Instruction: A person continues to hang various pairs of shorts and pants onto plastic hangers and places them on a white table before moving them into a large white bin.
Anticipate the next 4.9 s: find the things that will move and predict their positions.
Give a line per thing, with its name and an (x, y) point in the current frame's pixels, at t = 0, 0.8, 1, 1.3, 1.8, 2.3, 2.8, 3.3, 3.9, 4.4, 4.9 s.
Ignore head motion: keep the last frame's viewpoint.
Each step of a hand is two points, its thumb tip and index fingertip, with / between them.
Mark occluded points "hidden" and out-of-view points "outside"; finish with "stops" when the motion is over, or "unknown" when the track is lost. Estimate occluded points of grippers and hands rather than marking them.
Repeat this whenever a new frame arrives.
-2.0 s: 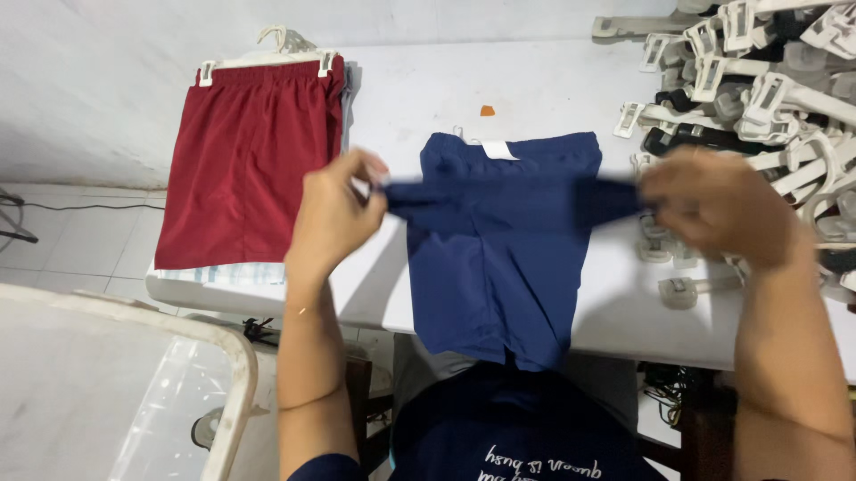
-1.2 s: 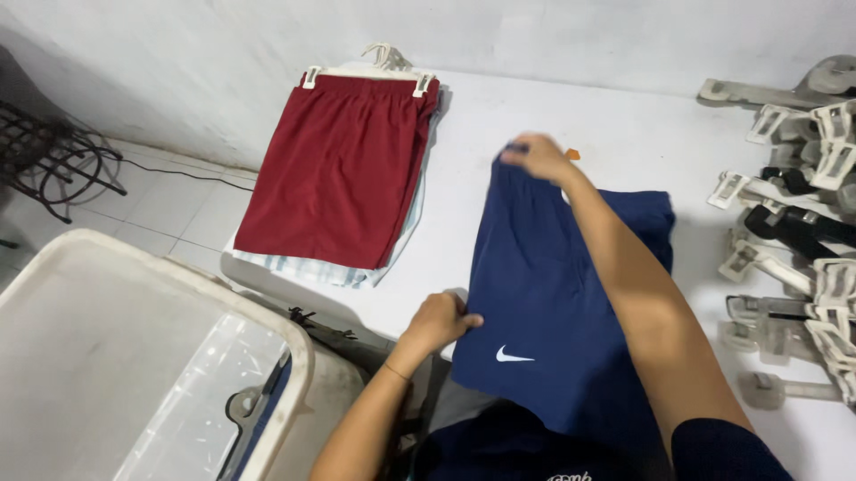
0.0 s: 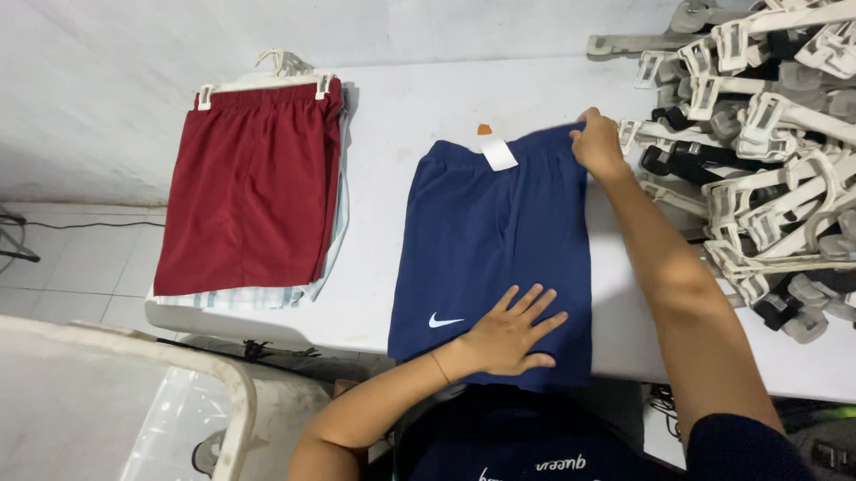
left hand: (555, 371)/(568, 322) (434, 158)/(420, 155) (409, 156)/(399, 155) (461, 216)/(450, 204) (422, 320)/(399, 324) (452, 267)/(412, 243) (417, 322)/(400, 281) (385, 365)/(374, 312) (444, 173)/(418, 166) (424, 204)/(423, 195) (408, 321)/(417, 293)
right hand: (574, 137)/(581, 127) (509, 196)/(524, 167) (537, 183)/(562, 154) (504, 250)/(509, 223) (593, 361)/(599, 357) (554, 271)/(584, 270) (567, 295)/(570, 285) (563, 397)/(553, 362) (565, 170)/(589, 156) (572, 224)/(578, 210) (570, 346)/(562, 335)

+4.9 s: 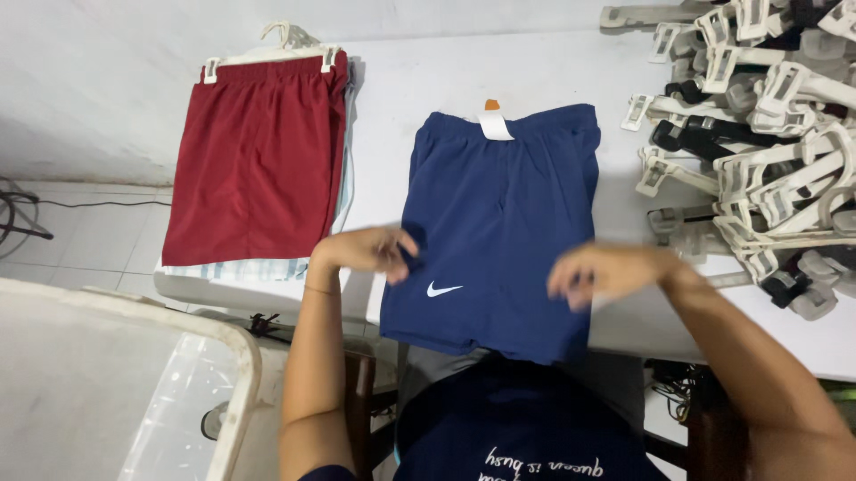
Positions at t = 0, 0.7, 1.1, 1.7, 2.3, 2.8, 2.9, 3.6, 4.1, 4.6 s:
navy blue shorts: (495, 234) (495, 230) (487, 234) (508, 244) (511, 223) (510, 221) (504, 220) (507, 230) stops
left hand: (407, 288)/(416, 263) (393, 302)/(386, 268) (433, 210)/(405, 194) (527, 219)/(508, 184) (443, 199)/(411, 193) (416, 198)/(403, 203) (409, 199)/(393, 204) (478, 156)/(462, 133) (451, 140)/(430, 135) (446, 142)/(445, 120)
right hand: (566, 313)/(559, 304) (574, 287)/(583, 249) (542, 206)/(554, 177) (584, 139)/(599, 138) (552, 327)/(538, 270) (594, 331)/(593, 327) (585, 340)/(589, 336) (504, 178)/(519, 143) (495, 135)/(513, 117) (535, 146)/(540, 132)

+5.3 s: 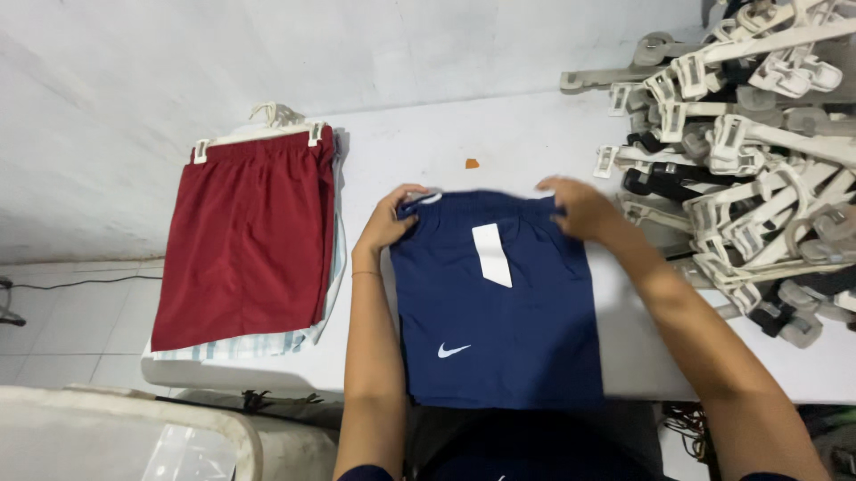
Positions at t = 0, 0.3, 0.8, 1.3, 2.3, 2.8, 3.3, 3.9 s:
navy blue shorts: (496, 297) (498, 307) (496, 312) (503, 312) (600, 242) stops
translucent grey clip hanger: hidden hidden outside outside outside outside outside (576, 188)
left hand: (422, 225)/(429, 195) (429, 236)/(428, 215) (425, 253)/(424, 238) (421, 268)/(423, 226) outside (841, 245)/(821, 224) (834, 194)/(819, 169) (496, 207)/(489, 189)
right hand: (552, 225)/(544, 204) (555, 217)/(555, 207) (562, 241)/(560, 231) (663, 255)/(664, 223) outside outside outside (653, 207)/(649, 190)

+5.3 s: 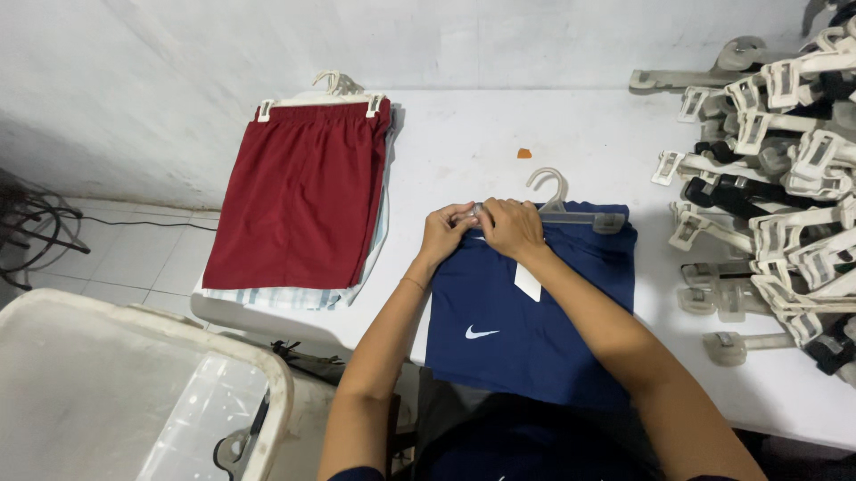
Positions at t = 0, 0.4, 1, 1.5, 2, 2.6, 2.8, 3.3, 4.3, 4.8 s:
translucent grey clip hanger: (551, 216) (549, 213) (558, 209) (536, 199) (544, 199) (543, 213) (543, 213) (541, 207) (526, 206) (530, 206)
left hand: (483, 224)/(479, 206) (479, 211)/(478, 202) (466, 254)/(467, 225) (464, 229)/(454, 205) (463, 217)/(466, 210) (463, 218)/(467, 208) (461, 217)/(466, 207) (464, 220)/(468, 218) (463, 225)/(455, 208) (463, 224)/(457, 207)
right hand: (479, 221)/(489, 220) (481, 230)/(485, 201) (497, 198)/(504, 195) (469, 213)/(466, 212) (482, 212)/(481, 212) (602, 230)/(603, 225) (574, 267)/(593, 230) (585, 223)/(591, 214) (465, 189)/(464, 187) (475, 227)/(470, 216)

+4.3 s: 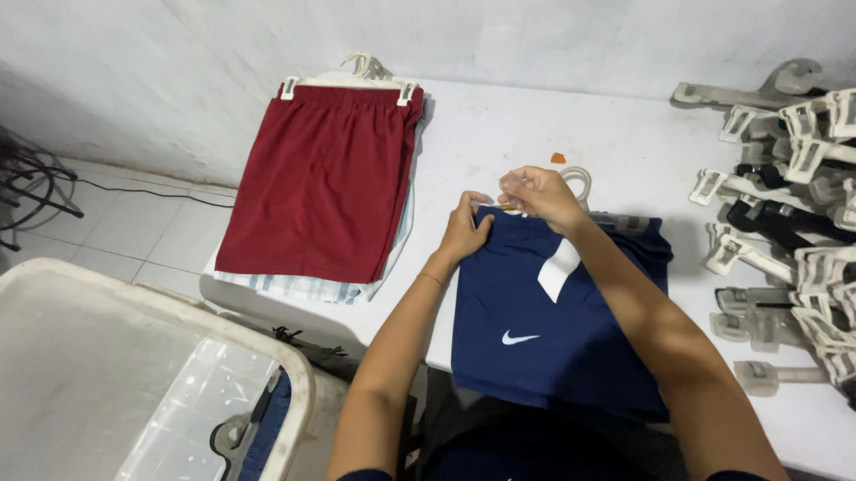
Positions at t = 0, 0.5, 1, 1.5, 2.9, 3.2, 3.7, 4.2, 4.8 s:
left hand: (491, 226)/(485, 209) (492, 225)/(488, 208) (492, 225)/(496, 206) (500, 225)/(500, 212) (506, 230)/(502, 218) stops
right hand: (505, 192)/(503, 189) (507, 231)/(504, 219) (508, 242)/(503, 219) (505, 238)/(499, 217) (514, 216)/(508, 212) (514, 218)/(509, 216) (511, 218)/(507, 215) (515, 219)/(501, 219) (506, 237)/(503, 210)

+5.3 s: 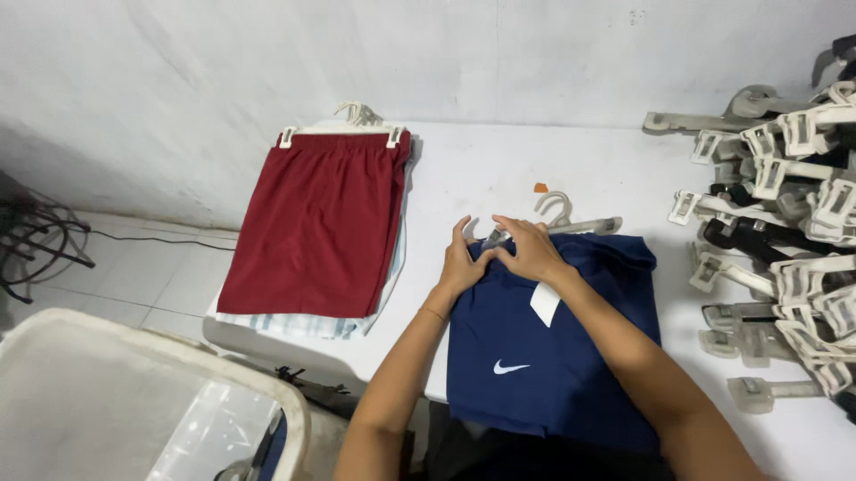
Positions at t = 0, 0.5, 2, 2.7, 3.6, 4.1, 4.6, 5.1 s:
left hand: (494, 261)/(468, 225) (496, 264)/(491, 253) (495, 261)/(492, 249) (461, 245)/(484, 233) (474, 253)/(482, 240) (524, 266)/(531, 254) (615, 247)/(612, 236) (620, 269)/(626, 233)
right hand: (499, 259)/(495, 224) (510, 236)/(504, 223) (495, 270)/(491, 243) (492, 265)/(490, 243) (490, 266)/(491, 245) (624, 236)/(619, 223) (624, 247)/(628, 228) (624, 257)/(633, 247)

